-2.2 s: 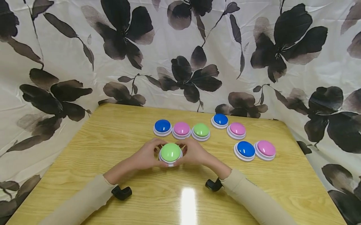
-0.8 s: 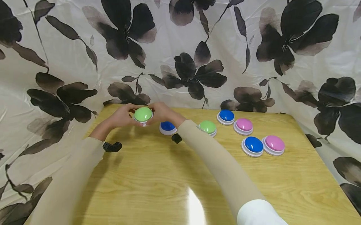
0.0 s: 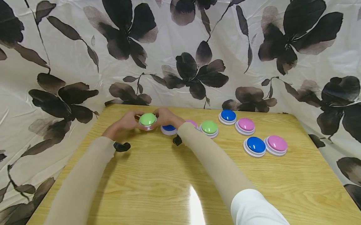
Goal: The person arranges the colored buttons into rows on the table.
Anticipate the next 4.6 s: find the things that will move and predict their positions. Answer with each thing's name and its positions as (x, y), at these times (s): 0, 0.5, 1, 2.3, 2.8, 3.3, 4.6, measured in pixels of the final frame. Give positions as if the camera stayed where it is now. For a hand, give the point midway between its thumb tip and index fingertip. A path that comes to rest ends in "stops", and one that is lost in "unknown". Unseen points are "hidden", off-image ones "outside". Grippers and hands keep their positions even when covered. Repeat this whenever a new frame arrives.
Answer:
left hand: (143, 121) (146, 123) (146, 123) (145, 122) (149, 110) (183, 125) (235, 143)
right hand: (146, 122) (150, 123) (150, 124) (154, 117) (182, 108) (218, 116) (256, 140)

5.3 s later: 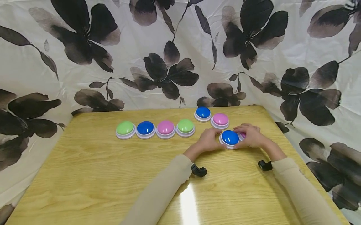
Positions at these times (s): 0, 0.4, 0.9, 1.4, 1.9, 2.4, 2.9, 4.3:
blue button with white base: (230, 138) (229, 139) (223, 137) (210, 139) (196, 141) (187, 142) (187, 142) (187, 145)
left hand: (219, 139) (221, 139) (214, 138) (202, 140) (187, 142) (179, 143) stops
right hand: (227, 139) (226, 139) (220, 139) (208, 140) (193, 143) (184, 143) stops

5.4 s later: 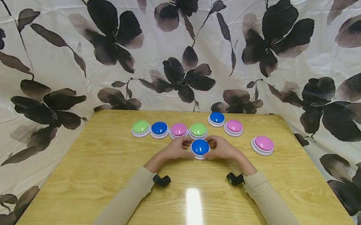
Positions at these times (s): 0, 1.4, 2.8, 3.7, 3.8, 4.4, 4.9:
pink button with white base: (263, 144) (263, 144) (257, 145) (255, 146) (255, 146) (253, 145) (244, 140)
left hand: (190, 147) (230, 141) (237, 147) (243, 145) (243, 146) (242, 146) (233, 140)
right hand: (199, 147) (261, 129) (256, 138) (253, 147) (252, 147) (249, 145) (241, 140)

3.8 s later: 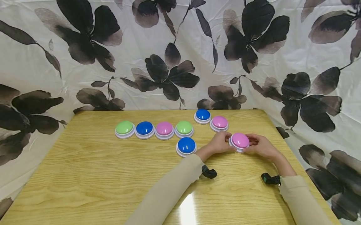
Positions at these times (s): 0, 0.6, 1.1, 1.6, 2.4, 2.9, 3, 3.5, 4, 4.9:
pink button with white base: (240, 141) (237, 141) (228, 137) (211, 136) (174, 138) (164, 142) (163, 143) (162, 146) stops
left hand: (229, 142) (227, 142) (219, 137) (201, 135) (166, 140) (155, 144) (155, 144) (154, 147) stops
right hand: (237, 142) (234, 141) (226, 137) (208, 135) (172, 139) (161, 143) (160, 144) stops

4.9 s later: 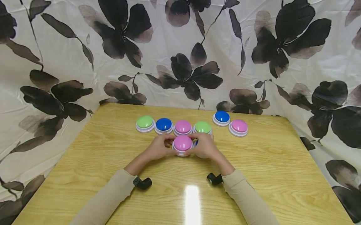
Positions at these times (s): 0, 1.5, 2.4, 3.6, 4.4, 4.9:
left hand: (173, 145) (173, 146) (172, 129) (203, 123) (222, 128) (224, 131)
right hand: (179, 144) (180, 145) (202, 127) (239, 112) (239, 115) (237, 118)

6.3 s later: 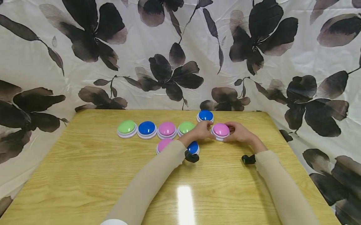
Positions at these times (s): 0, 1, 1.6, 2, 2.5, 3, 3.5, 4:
pink button with white base: (221, 131) (220, 131) (212, 129) (199, 129) (176, 130) (158, 131) (145, 135) (143, 140)
left hand: (209, 130) (211, 131) (202, 129) (190, 129) (167, 131) (150, 132) (137, 137) (134, 141)
right hand: (217, 132) (216, 133) (208, 130) (196, 131) (173, 132) (155, 133) (144, 138) (141, 143)

